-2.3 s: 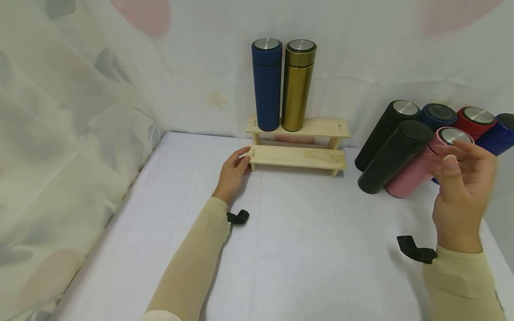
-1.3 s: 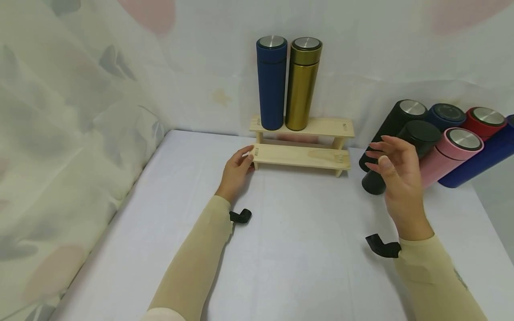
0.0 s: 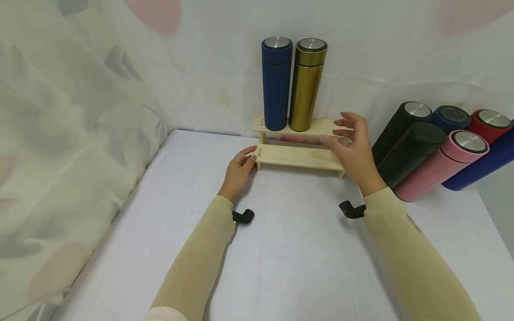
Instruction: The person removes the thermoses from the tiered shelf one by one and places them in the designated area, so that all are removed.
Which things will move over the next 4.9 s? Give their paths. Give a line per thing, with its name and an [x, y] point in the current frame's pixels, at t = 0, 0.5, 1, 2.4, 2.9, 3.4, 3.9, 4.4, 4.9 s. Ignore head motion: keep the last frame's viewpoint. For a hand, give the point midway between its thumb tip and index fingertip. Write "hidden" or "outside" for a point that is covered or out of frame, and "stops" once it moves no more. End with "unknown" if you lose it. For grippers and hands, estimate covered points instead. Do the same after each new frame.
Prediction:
gold thermos: [306, 86] [306, 86] [306, 86] [306, 86] [308, 88] [312, 94] [321, 107] [334, 129] [349, 147]
right hand: [327, 123] [318, 108] [310, 99] [300, 95] [302, 99] [305, 105] [312, 119] [326, 141] [340, 159]

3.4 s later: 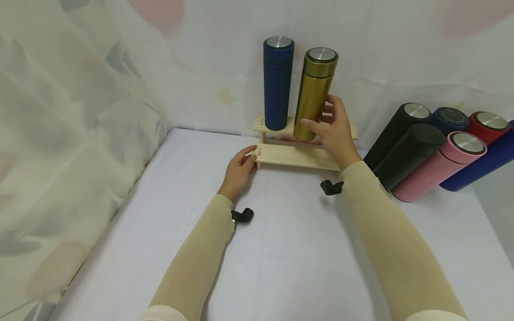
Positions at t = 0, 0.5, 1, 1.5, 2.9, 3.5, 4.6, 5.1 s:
gold thermos: [313, 95] [322, 108] [335, 130] [349, 147] [409, 171] [438, 178] hidden [492, 195]
right hand: [306, 105] [313, 119] [327, 141] [340, 159] [396, 183] [422, 188] unknown

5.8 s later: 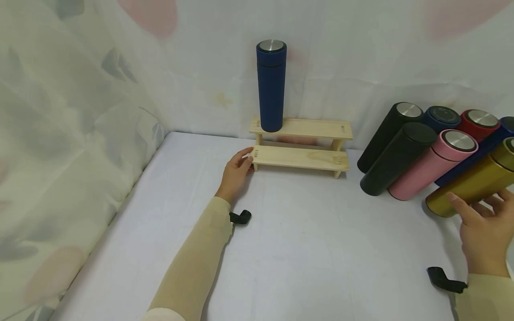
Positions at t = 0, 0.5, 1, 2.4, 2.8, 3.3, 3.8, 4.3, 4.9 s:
gold thermos: [476, 183] [467, 178] [464, 176] [465, 172] stops
right hand: [470, 191] [462, 186] [458, 184] [455, 183] [474, 178] [493, 172] [454, 168] [394, 172] [342, 160]

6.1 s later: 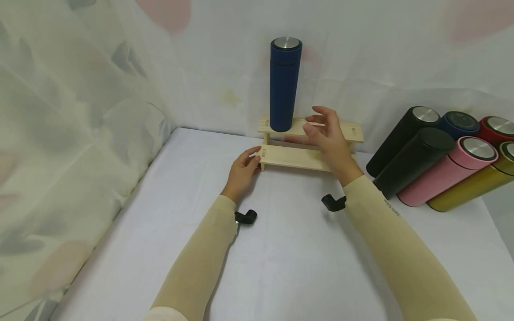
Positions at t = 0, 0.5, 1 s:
right hand: [304, 114] [290, 105] unknown

